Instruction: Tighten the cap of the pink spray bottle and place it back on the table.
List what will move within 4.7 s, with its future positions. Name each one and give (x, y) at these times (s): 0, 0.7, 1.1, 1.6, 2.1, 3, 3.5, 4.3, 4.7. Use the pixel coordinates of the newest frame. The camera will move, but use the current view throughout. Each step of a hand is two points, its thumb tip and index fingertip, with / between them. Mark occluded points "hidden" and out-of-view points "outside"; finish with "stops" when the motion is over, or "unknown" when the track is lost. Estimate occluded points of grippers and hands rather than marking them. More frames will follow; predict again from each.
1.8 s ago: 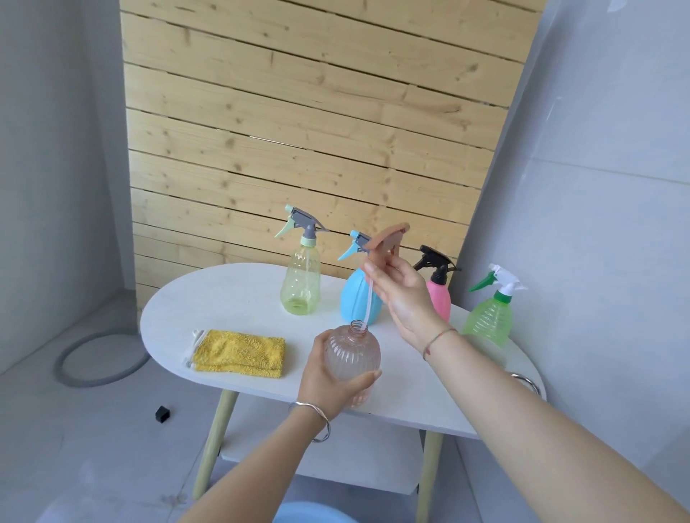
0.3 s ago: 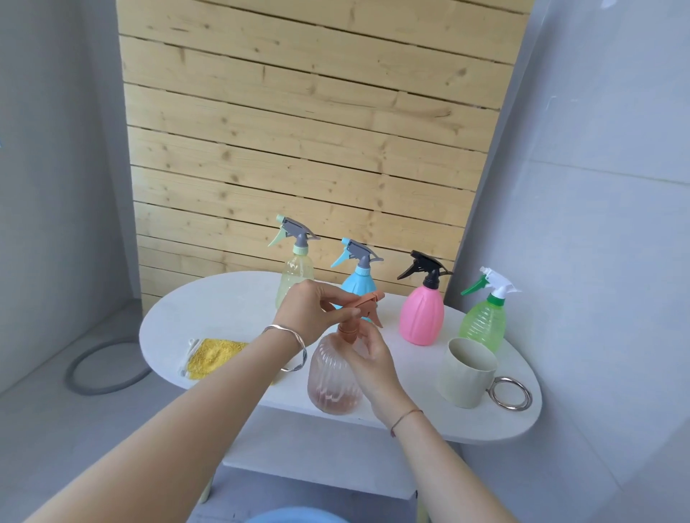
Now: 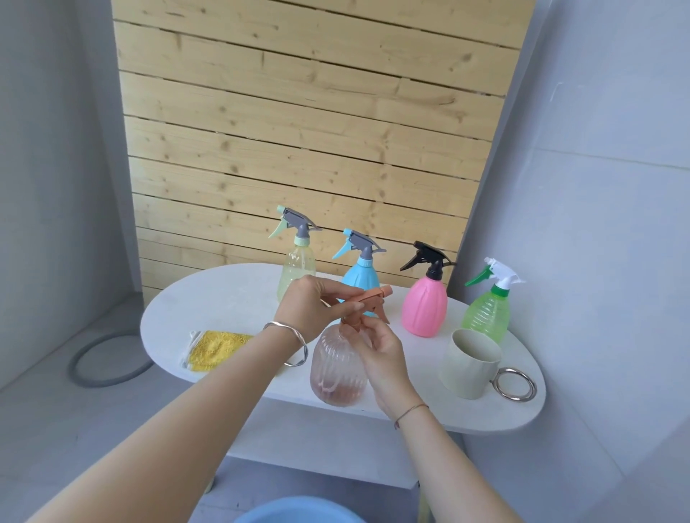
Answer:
translucent pink ribbed bottle: (339, 369) (339, 368) (341, 367) (341, 368) (339, 367) (340, 366) (340, 363) (360, 350) (246, 278)
salmon pink spray cap: (363, 302) (365, 305) (365, 306) (366, 307) (365, 307) (358, 309) (358, 309) (366, 292) (247, 221)
left hand: (359, 305)/(362, 294) (359, 305)/(361, 292) (357, 305)/(359, 292) (357, 305)/(359, 291) (357, 305)/(359, 291) (346, 370)/(327, 327) (356, 387)/(338, 332) (319, 319)/(324, 313) (206, 250)/(230, 250)
right hand: (343, 327)/(345, 317) (343, 327)/(338, 318) (343, 326)/(338, 318) (349, 325)/(341, 315) (340, 330)/(344, 319) (341, 333)/(333, 317) (342, 335)/(345, 317) (339, 349)/(373, 317) (233, 289)/(258, 252)

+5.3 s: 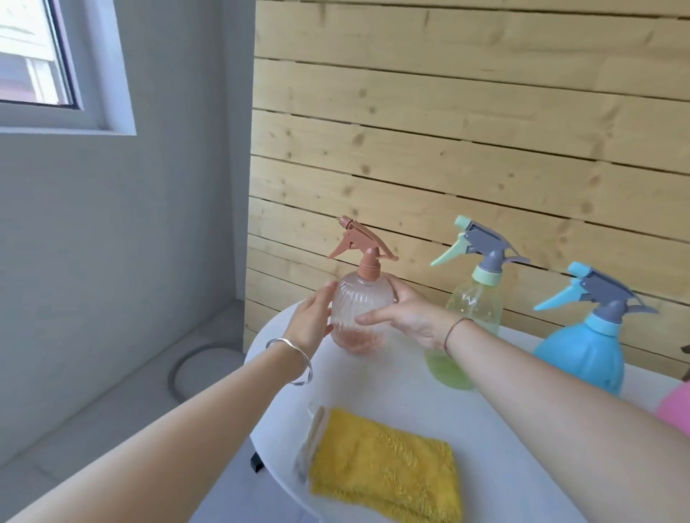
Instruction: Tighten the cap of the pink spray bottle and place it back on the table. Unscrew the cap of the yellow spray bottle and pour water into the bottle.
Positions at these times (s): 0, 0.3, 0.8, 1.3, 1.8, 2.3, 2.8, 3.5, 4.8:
translucent yellow-green bottle: (467, 324) (467, 324) (467, 324) (505, 336) hidden hidden hidden hidden outside
gray and pale green spray cap: (485, 247) (485, 247) (485, 247) (534, 212) hidden hidden hidden hidden (577, 473)
left hand: (333, 280)/(345, 282) (337, 285)/(339, 285) (412, 304)/(413, 284) (553, 368)/(477, 279) unknown
right hand: (355, 323)/(358, 281) (354, 326)/(358, 288) (486, 287)/(523, 270) (509, 252)/(518, 258) unknown

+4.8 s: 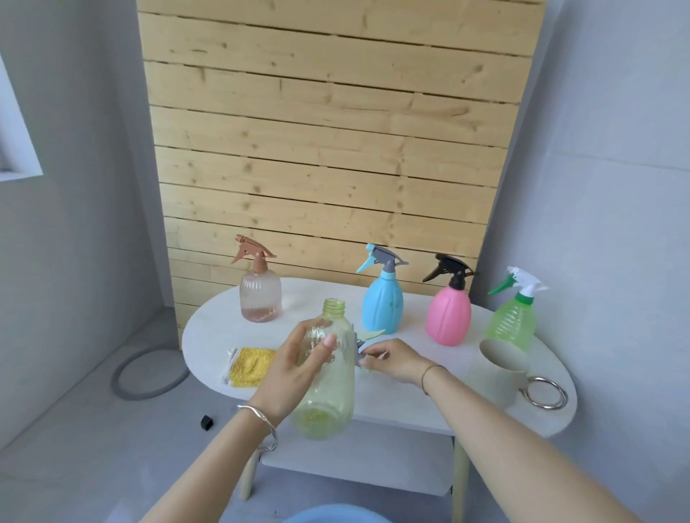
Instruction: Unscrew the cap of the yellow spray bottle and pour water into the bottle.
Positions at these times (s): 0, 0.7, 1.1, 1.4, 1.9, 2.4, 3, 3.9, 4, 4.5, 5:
translucent yellow-green bottle: (327, 374) (368, 407) (387, 441) (365, 481) outside outside outside outside outside outside outside
gray and pale green spray cap: (364, 346) (364, 357) (364, 363) stops
cream mug with metal ring handle: (498, 372) (498, 372) (502, 374) (536, 391) outside outside outside outside outside outside outside
left hand: (335, 335)/(334, 323) (381, 367)/(378, 354) (401, 404)/(396, 384) (383, 458)/(375, 431) outside/(317, 513) outside/(301, 522) outside/(291, 520) outside outside outside outside
right hand: (355, 359)/(365, 370) (504, 340)/(524, 337) (539, 374)/(548, 399) (591, 409)/(590, 431) outside outside outside outside outside outside outside

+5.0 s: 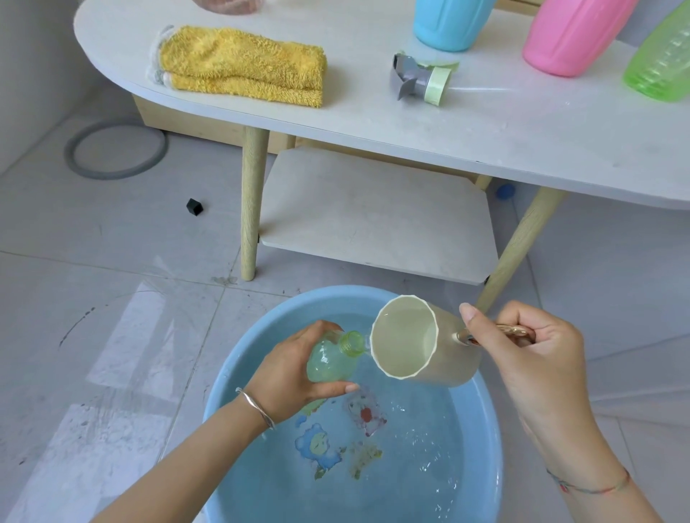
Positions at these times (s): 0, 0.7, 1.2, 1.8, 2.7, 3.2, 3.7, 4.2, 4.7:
translucent yellow-green bottle: (333, 360) (342, 360) (343, 362) (344, 364) (345, 365) (343, 365) (330, 365) (307, 359) (310, 348)
cream mug with metal ring handle: (423, 341) (425, 330) (425, 329) (422, 328) (419, 317) (414, 313) (415, 320) (403, 380) (394, 373)
left hand: (362, 388)/(345, 332) (372, 388)/(354, 333) (372, 390)/(356, 334) (375, 391)/(357, 337) (375, 391)/(357, 338) (373, 391)/(356, 338) (363, 382)/(345, 335) (339, 355)/(315, 321) (344, 346)/(319, 314)
right hand: (465, 307)/(517, 354) (454, 299)/(503, 343) (452, 301)/(494, 339) (446, 303)/(489, 339) (428, 302)/(475, 339) (420, 306)/(468, 344) (458, 289)/(504, 339) (406, 365)/(433, 388) (400, 369)/(424, 388)

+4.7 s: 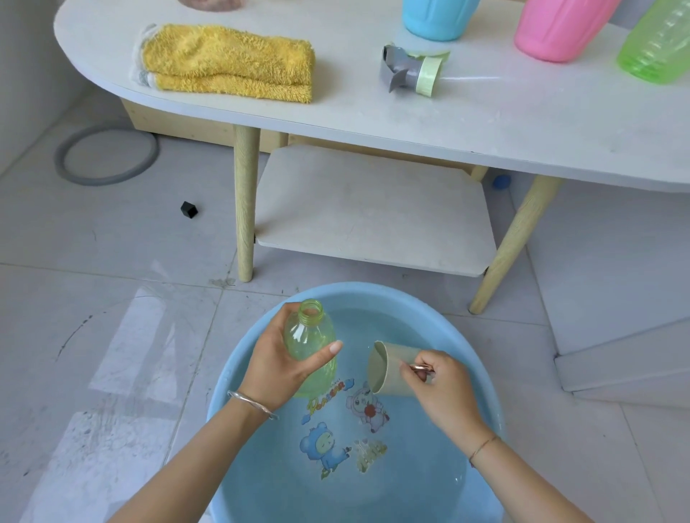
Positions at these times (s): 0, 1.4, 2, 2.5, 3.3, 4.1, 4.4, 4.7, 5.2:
translucent yellow-green bottle: (310, 347) (324, 349) (334, 356) (335, 357) (340, 360) stops
cream mug with metal ring handle: (396, 369) (400, 330) (414, 333) (419, 330) (419, 326) (421, 322) (421, 319) (416, 318) (408, 320)
left hand: (345, 344)/(319, 313) (362, 366)/(339, 323) (368, 381)/(345, 335) (367, 380)/(345, 337) (372, 383)/(350, 339) (375, 383)/(353, 339) stops
right hand: (402, 364)/(427, 383) (476, 326)/(508, 353) (454, 320)/(507, 353) (451, 316)/(511, 350) (458, 316)/(503, 343) (442, 318)/(493, 348) (431, 318)/(482, 347) (421, 322)/(471, 351) (411, 328)/(461, 357)

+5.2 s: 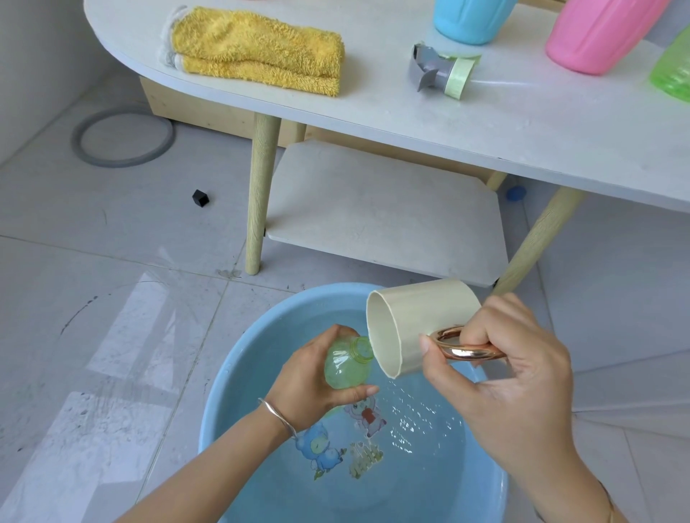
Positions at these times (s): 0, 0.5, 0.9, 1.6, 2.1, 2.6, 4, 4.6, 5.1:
translucent yellow-green bottle: (348, 362) (318, 357) (318, 359) (273, 348) (390, 473) outside (403, 507) (407, 511) (413, 513)
cream mug with metal ring handle: (422, 326) (417, 377) (401, 394) (495, 405) hidden hidden hidden hidden hidden
left hand: (382, 388)/(360, 340) (355, 369)/(331, 330) (355, 365)/(331, 327) (340, 330)/(294, 261) unknown
right hand: (425, 334)/(475, 369) (428, 358)/(463, 382) (403, 376)/(435, 392) (593, 379)/outside unknown

